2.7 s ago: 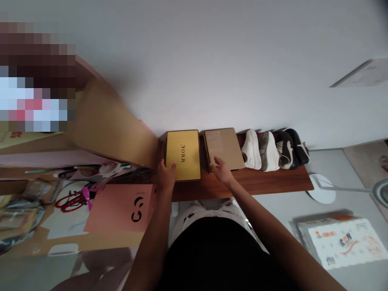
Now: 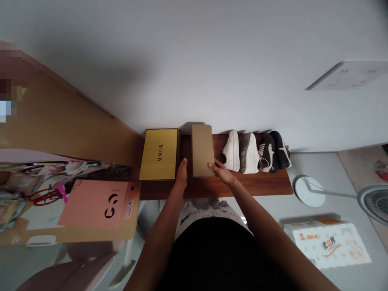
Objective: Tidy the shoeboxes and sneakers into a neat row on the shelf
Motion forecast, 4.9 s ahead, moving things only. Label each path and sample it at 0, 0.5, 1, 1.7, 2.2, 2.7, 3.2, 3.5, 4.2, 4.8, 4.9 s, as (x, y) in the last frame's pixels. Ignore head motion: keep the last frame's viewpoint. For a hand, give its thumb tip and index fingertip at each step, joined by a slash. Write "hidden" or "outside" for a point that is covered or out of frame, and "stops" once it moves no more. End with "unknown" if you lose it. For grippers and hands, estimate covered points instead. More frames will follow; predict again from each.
right hand: (209, 165)/(206, 159) (224, 164)/(224, 156) (215, 162)/(214, 159) unknown

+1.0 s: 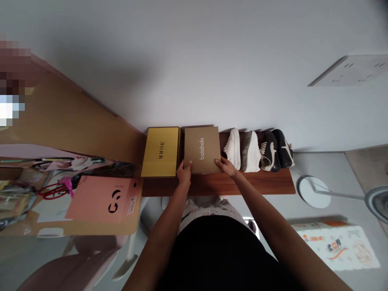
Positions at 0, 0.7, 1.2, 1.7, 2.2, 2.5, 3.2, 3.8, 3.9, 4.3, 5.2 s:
left hand: (191, 162)/(186, 159) (190, 161)/(184, 158) (233, 164)/(226, 156) (237, 165)/(233, 164) (238, 163)/(237, 161) (237, 163)/(237, 162) (244, 162)/(244, 158) (272, 171)/(267, 168) (272, 169)/(267, 166) (270, 164)/(268, 163) (254, 174)/(256, 171)

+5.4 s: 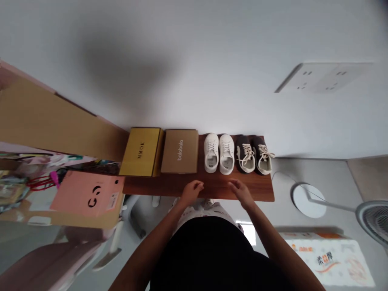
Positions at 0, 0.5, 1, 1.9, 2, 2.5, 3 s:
yellow MMOK shoebox: (142, 151) (143, 151) (133, 154) (140, 152) stops
left hand: (201, 185)/(203, 186) (136, 170)/(138, 171) (136, 182)/(134, 180) (146, 191)/(149, 182) (153, 193)/(157, 186) (217, 172)/(219, 166) (205, 165)/(207, 165)
right hand: (228, 184)/(230, 183) (182, 168)/(182, 172) (173, 179)/(180, 175) (175, 179)/(172, 175) (175, 182)/(173, 178) (220, 173)/(222, 166) (235, 162)/(230, 166)

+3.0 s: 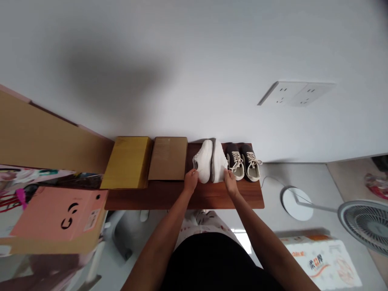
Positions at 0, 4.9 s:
left hand: (196, 174)/(198, 175) (99, 177)/(111, 173)
right hand: (225, 170)/(221, 174) (131, 172)/(141, 171)

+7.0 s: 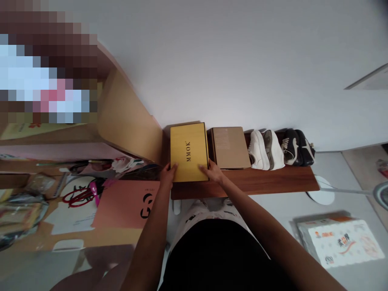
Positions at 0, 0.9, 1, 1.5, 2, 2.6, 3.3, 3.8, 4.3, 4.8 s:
brown balabala shoebox: (230, 148) (230, 148) (230, 148) (228, 147) (235, 145) (230, 146) (232, 149) (240, 149) (232, 149) (229, 149)
right hand: (198, 167)/(201, 160) (204, 165)/(209, 156) (213, 163)/(216, 154) (240, 154)/(246, 149) (243, 152)/(247, 148) (245, 154)/(238, 153) (244, 162)/(238, 156) (259, 160)/(256, 150) (252, 161)/(246, 156) (243, 159)/(239, 157)

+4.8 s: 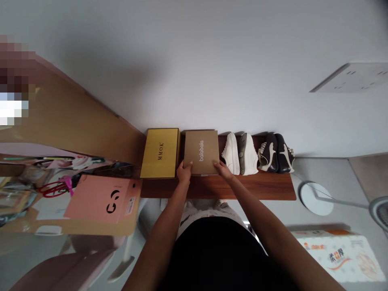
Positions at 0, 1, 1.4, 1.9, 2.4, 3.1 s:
left hand: (191, 163)/(186, 160) (235, 174)/(223, 162) (235, 173)/(229, 168) (239, 171)/(236, 166) (237, 169)/(237, 166) (253, 172)/(253, 164)
right hand: (213, 163)/(213, 160) (251, 172)/(253, 167) (245, 171)/(249, 170) (247, 172)/(250, 168) (244, 170)/(244, 167) (264, 172)/(264, 167)

